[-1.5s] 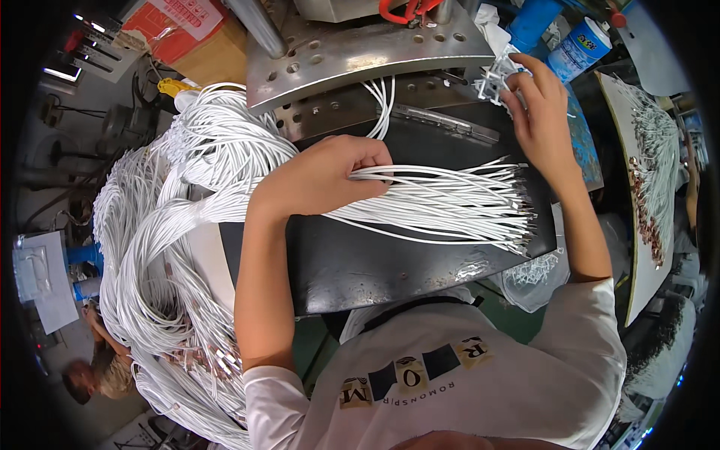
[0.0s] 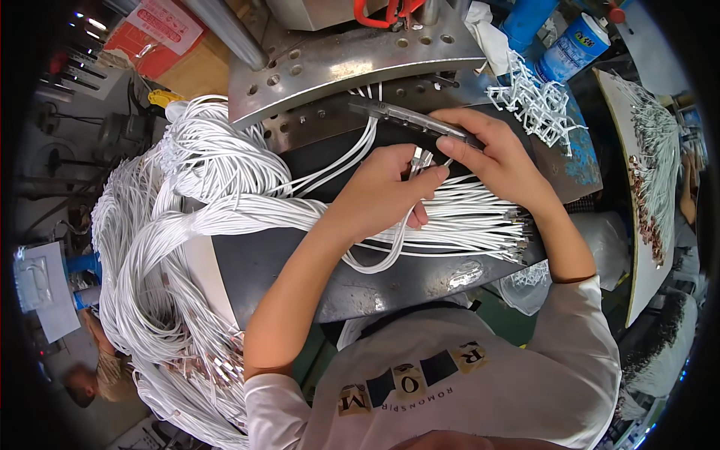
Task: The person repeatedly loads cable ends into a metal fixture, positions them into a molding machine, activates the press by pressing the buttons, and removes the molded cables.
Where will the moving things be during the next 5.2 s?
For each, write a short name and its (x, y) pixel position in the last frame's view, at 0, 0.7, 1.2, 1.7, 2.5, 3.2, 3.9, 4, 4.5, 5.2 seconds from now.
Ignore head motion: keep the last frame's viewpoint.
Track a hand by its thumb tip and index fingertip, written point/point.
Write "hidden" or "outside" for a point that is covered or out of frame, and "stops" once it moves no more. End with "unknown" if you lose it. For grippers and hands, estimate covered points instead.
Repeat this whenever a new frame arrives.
long metal fixture bar: (416, 120) (421, 115) (430, 107) (427, 107) (439, 108) (451, 131) (438, 141) (438, 141) (438, 141) (407, 104)
long metal fixture bar: hidden hidden hidden hidden hidden hidden hidden hidden (353, 83) (383, 112)
bunch of four white cables: (403, 220) (415, 194) (424, 184) (422, 186) (435, 180) (454, 186) (446, 190) (446, 190) (446, 190) (424, 140)
bunch of four white cables: (369, 130) (369, 130) (369, 130) (369, 130) (369, 130) (369, 130) (344, 92) (347, 90) (252, 175) hidden
white plastic molding runner: hidden hidden hidden hidden hidden hidden hidden hidden (374, 83) (386, 118)
left hand: (442, 172)/(435, 183) (434, 144)/(432, 160) (429, 133)/(425, 146) (422, 130)/(426, 143) (415, 123)/(424, 137) (371, 103)/(362, 103) (375, 101)/(380, 114) (374, 105)/(377, 115) (253, 140)/(248, 134) (444, 185)/(440, 168)
right hand: (445, 140)/(436, 124) (445, 133)/(430, 115) (455, 133)/(446, 109) (458, 126)/(447, 110) (459, 126)/(453, 108) (473, 141)/(466, 119) (402, 35)/(394, 14) (414, 33)/(408, 12) (415, 62)/(409, 43) (452, 98)/(459, 90)

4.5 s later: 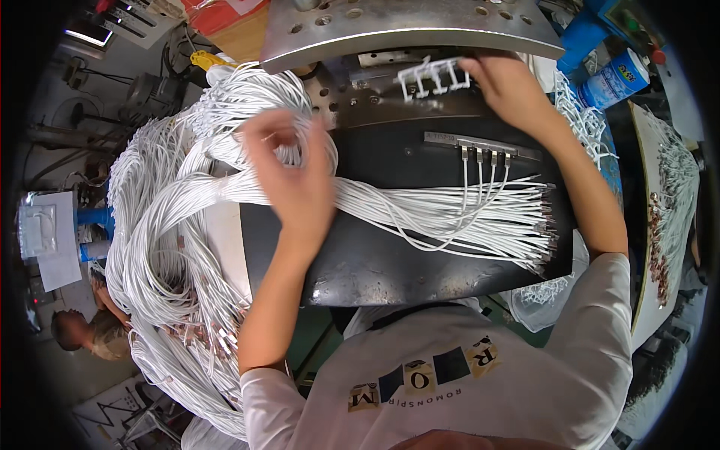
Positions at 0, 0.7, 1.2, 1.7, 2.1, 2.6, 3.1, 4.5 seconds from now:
long metal fixture bar: (481, 145) (457, 105) hidden hidden hidden hidden hidden hidden
long metal fixture bar: (414, 74) (444, 108) stops
bunch of four white cables: (483, 193) (470, 141) (403, 139) (416, 116) (414, 121) (418, 109) stops
white plastic molding runner: (433, 79) (443, 113) stops
left hand: (307, 112)/(301, 106) (483, 188)/(481, 171) (432, 73)/(421, 84) (413, 73)/(397, 56) (406, 65)/(395, 37) (423, 165)/(414, 119) (354, 294)/(364, 257) (376, 196)/(377, 177)
right hand: (467, 65)/(463, 47) (498, 106)/(506, 100) (456, 36)/(450, 16) (423, 82)/(422, 56) (418, 67)/(416, 45) (430, 73)/(432, 63) (504, 264)/(496, 229) (478, 118)/(477, 99)

